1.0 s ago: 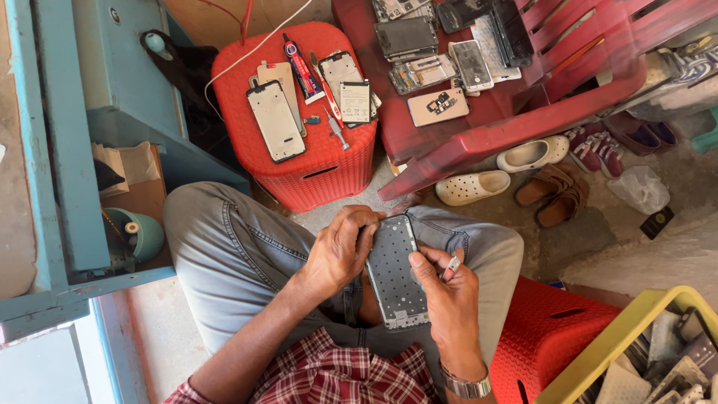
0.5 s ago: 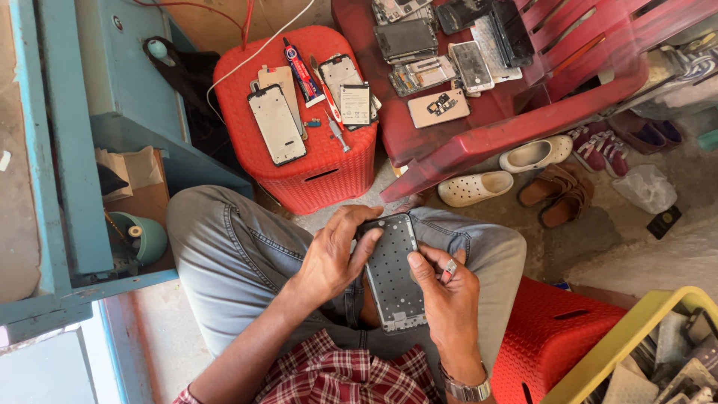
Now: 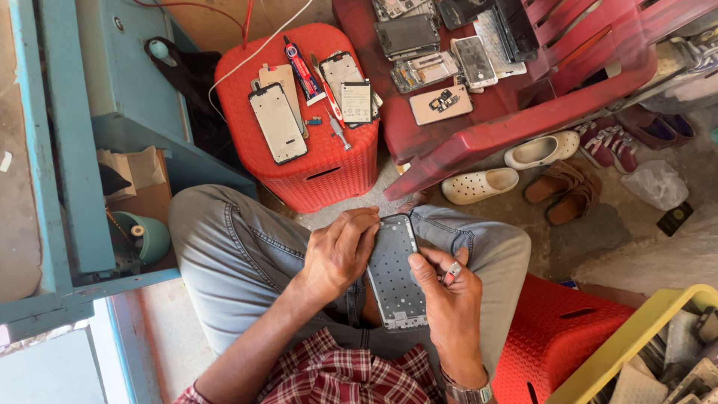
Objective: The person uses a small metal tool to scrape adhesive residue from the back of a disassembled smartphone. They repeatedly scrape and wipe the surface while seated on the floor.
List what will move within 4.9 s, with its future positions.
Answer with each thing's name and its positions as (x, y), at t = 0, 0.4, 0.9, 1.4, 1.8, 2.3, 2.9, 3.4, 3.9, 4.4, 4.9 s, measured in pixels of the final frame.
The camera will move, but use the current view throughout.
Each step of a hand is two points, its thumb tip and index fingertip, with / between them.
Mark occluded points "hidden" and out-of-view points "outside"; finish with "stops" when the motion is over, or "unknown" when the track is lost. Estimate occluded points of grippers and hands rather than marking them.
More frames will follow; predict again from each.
dark gray smartphone frame: (398, 273) (396, 274) (395, 275) (406, 268) (418, 263) (424, 260) (437, 254) (436, 253) (436, 256) (400, 268) (398, 243)
small metal scraper blade: hidden hidden hidden (427, 273) (437, 268) (442, 263) (454, 258) (453, 257) (453, 259) (420, 273) (386, 238)
left hand: (376, 226)/(371, 217) (374, 227)/(370, 220) (366, 226)/(362, 219) (332, 221)/(338, 211) (327, 216)/(334, 204) (323, 187)/(324, 183) (321, 138)/(322, 138) (312, 133)/(316, 129) (288, 107)/(289, 103) (383, 233)/(393, 220) (370, 237)/(384, 218)
right hand: (415, 259)/(411, 250) (414, 260)/(410, 252) (415, 258)/(413, 247) (427, 254)/(427, 244) (439, 251)/(441, 241) (445, 246)/(447, 238) (459, 241)/(459, 233) (457, 241)/(458, 233) (458, 243)/(460, 235) (419, 254)/(416, 246) (389, 253)/(395, 232)

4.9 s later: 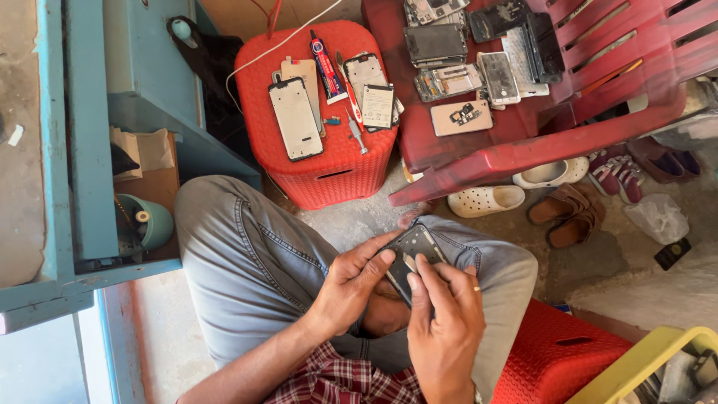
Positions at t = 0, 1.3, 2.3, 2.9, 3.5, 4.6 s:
dark gray smartphone frame: (420, 267) (440, 261) stops
left hand: (390, 256)/(405, 236) (395, 270)/(397, 236) (396, 269)/(396, 233) (398, 268)/(397, 232) (398, 271)/(397, 234) (394, 267)/(390, 230)
right hand: (411, 278)/(420, 257) (403, 268)/(413, 248) (405, 267)/(413, 248) (405, 266)/(413, 249) (403, 265)/(413, 247) (412, 274)/(417, 250)

